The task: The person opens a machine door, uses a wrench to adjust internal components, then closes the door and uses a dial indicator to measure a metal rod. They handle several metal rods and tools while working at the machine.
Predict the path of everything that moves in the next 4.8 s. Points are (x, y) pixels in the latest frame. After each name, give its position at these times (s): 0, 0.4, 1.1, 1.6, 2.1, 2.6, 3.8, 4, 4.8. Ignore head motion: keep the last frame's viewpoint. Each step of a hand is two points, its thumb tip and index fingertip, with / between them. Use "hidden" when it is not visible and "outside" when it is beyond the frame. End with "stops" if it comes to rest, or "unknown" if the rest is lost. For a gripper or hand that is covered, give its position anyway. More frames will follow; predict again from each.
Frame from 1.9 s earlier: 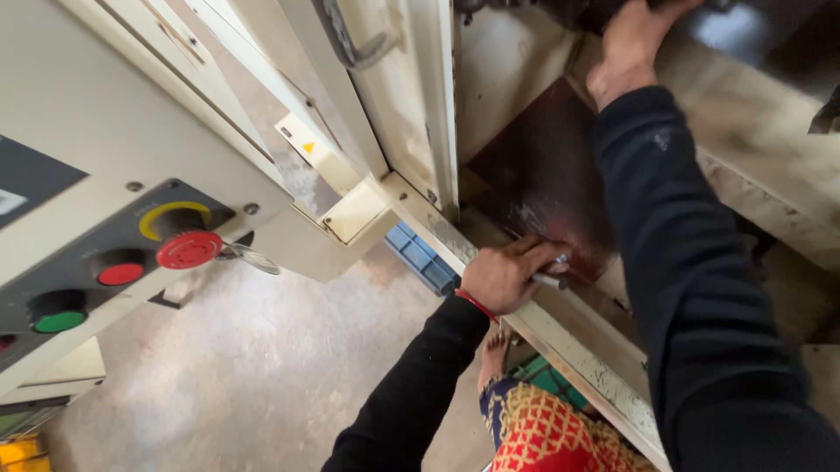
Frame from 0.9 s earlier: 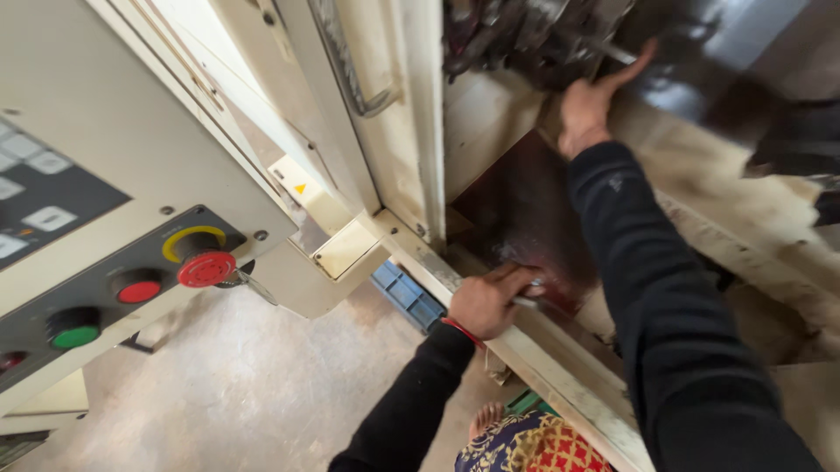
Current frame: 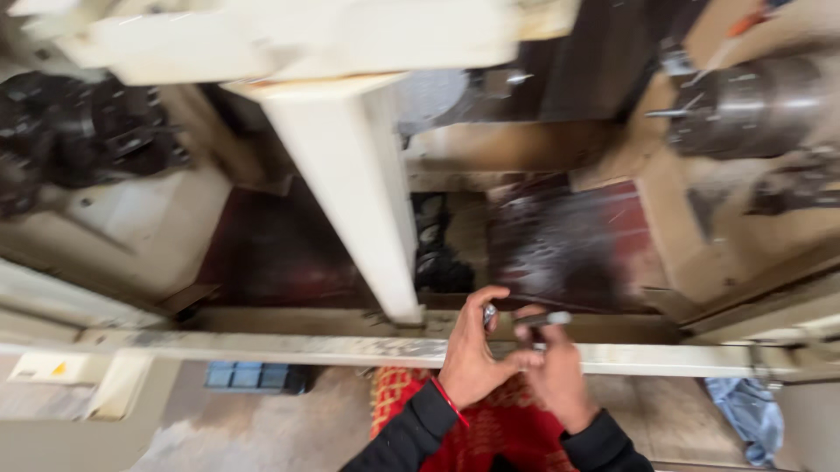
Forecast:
steel rod: (541, 319) (612, 299) (610, 287) (609, 278) (647, 96) (637, 113) (664, 92) stops
machined steel rod: (490, 316) (557, 197) (511, 178) (498, 300) (510, 310) stops
machined steel rod: (664, 114) (664, 114) (528, 167) hidden hidden hidden hidden hidden hidden
left hand: (529, 346)/(497, 292) (579, 186)/(586, 192) (499, 145)/(504, 144) (500, 306)/(505, 300) (510, 317)/(504, 306) stops
right hand: (526, 346)/(526, 322) (601, 295)/(608, 289) (595, 293)/(608, 286) (598, 273)/(612, 228) (613, 114)/(584, 93) (642, 140)/(618, 124) (707, 110)/(644, 91) (693, 110)/(648, 93) (650, 116)/(634, 120)

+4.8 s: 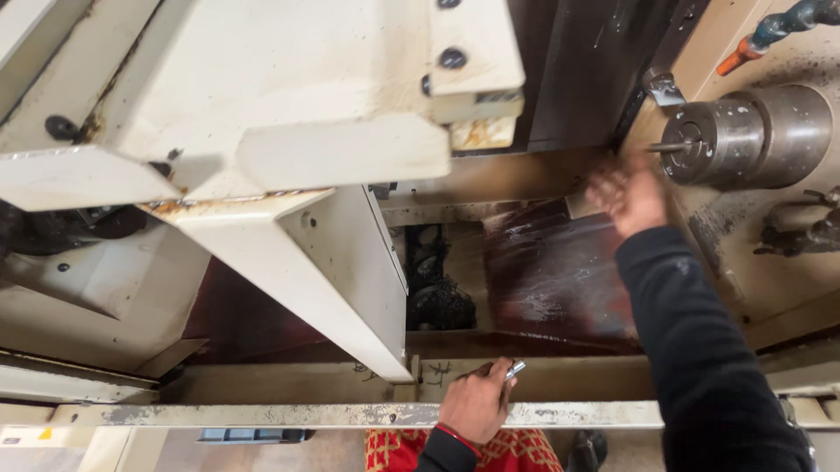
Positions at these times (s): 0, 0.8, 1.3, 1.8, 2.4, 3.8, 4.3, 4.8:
machined steel rod: (513, 370) (502, 366) (514, 369) (526, 368) (495, 373) outside outside outside
white sliding machine door: (59, 383) (59, 383) (59, 383) (59, 383) (59, 383) (59, 383) (59, 383) outside
white sliding machine door: outside outside outside outside (719, 363) (433, 338) (445, 330) (473, 289)
left hand: (511, 381)/(507, 365) (501, 374)/(493, 361) (513, 378)/(509, 364) (525, 376)/(519, 365) (497, 382)/(494, 363) outside outside (9, 364)/outside
right hand: (640, 153)/(625, 156) (500, 109)/(497, 106) (672, 250)/(686, 241) (839, 363)/(830, 373) (752, 369)/(733, 382) (435, 353)/(444, 352) (431, 371)/(436, 362) (418, 358)/(418, 349)

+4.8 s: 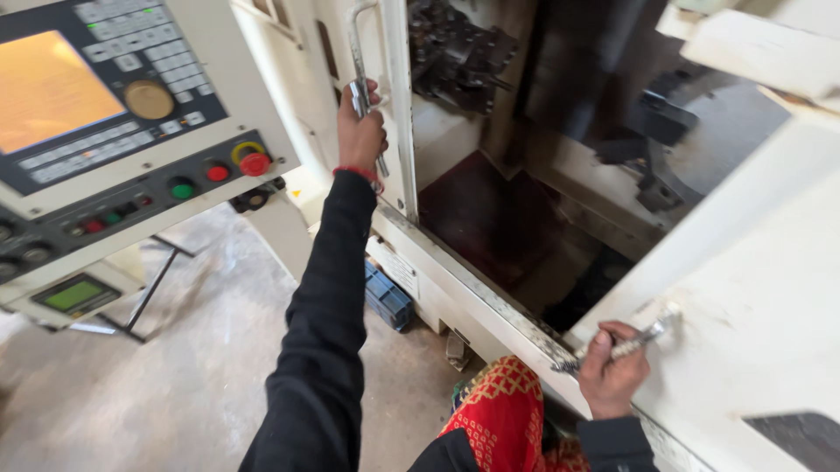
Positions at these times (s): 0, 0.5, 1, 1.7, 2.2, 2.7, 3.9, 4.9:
machined steel rod: (365, 121) (490, 167) (648, 292) (611, 292) hidden hidden outside outside
machined steel rod: (362, 205) (479, 180) (666, 296) (628, 286) hidden hidden outside outside
white sliding machine door: (348, 85) (440, 131) (539, 156) (529, 212) (529, 212) (529, 212) (529, 212) hidden
white sliding machine door: (735, 315) (805, 298) (793, 358) stops
left hand: (376, 121)/(373, 87) (511, 179)/(519, 156) (683, 321)/(668, 216) (631, 299)/(636, 246) (633, 321)/(601, 257) (652, 359)/(631, 313) outside outside
right hand: (606, 329)/(606, 325) (601, 312)/(611, 305) (672, 401)/(705, 391) outside outside outside outside outside

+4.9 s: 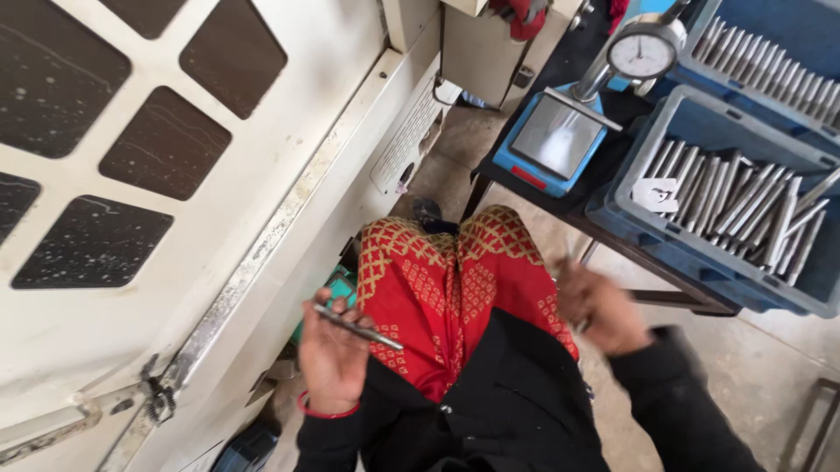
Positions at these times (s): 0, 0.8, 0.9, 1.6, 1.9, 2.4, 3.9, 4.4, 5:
machined steel rod: (357, 328) (333, 364) (333, 361) (332, 359) (341, 349) (333, 361) stops
machined steel rod: (572, 304) (567, 139) (567, 133) (564, 131) (564, 131) (571, 136) (585, 111) stops
left hand: (304, 303)/(326, 297) (280, 340)/(306, 334) (280, 339)/(308, 331) (282, 337)/(308, 330) (294, 324)/(319, 318) (286, 338)/(311, 331) stops
right hand: (598, 267)/(591, 267) (553, 143)/(557, 132) (549, 148)/(552, 136) (589, 160)/(593, 128) (628, 200)/(631, 186) (555, 163)/(563, 138) (558, 137)/(570, 131) stops

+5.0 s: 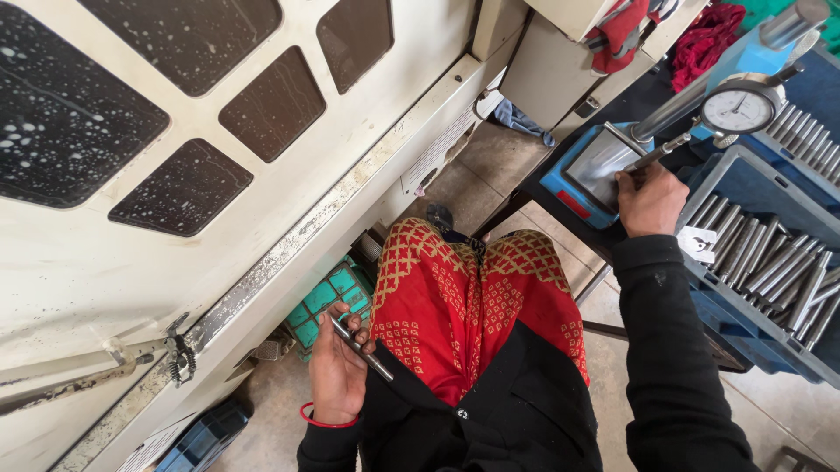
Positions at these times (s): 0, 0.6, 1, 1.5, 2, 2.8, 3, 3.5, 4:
machined steel rod: (655, 155) (654, 155) (654, 155) (639, 172) (637, 178) (647, 176) (652, 172) (657, 162) (661, 157)
left hand: (321, 314)/(345, 312) (323, 314)/(347, 313) (322, 312)/(345, 311) (324, 309)/(348, 308) (324, 309)/(345, 305) (334, 311)/(346, 306) stops
right hand: (619, 173)/(633, 172) (620, 172)/(633, 171) (619, 175)/(632, 164) (608, 189)/(619, 186) (604, 194)/(614, 189) (608, 191)/(623, 193) (612, 186)/(626, 189) (617, 178)/(633, 180) (620, 173)/(635, 176)

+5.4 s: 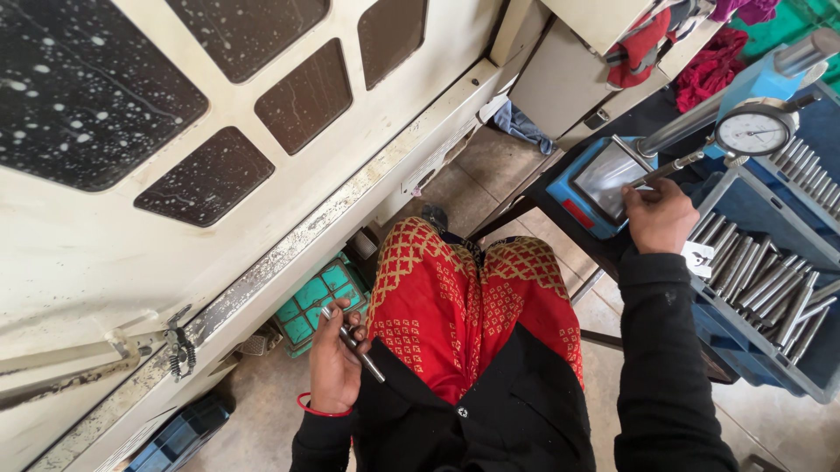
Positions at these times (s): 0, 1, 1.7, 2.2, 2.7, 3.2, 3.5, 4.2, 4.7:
machined steel rod: (353, 345) (436, 330) (455, 308) (526, 318) (739, 250) (667, 196) (646, 189) (647, 189) (657, 177)
machined steel rod: (665, 170) (443, 318) (432, 296) (488, 350) (434, 329) (330, 215) (324, 218) (318, 217) (317, 217)
left hand: (335, 311)/(345, 306) (423, 295)/(435, 284) (432, 287)/(434, 269) (480, 306)/(493, 305) (430, 298)/(424, 267) (339, 219)/(347, 178) (332, 222)/(341, 188) stops
right hand: (628, 188)/(648, 183) (470, 305)/(470, 299) (487, 334)/(488, 306) (514, 321)/(513, 300) (706, 248)/(710, 245) (635, 207)/(638, 201) (615, 200)/(621, 193) (606, 201)/(620, 199) (617, 191)/(631, 191)

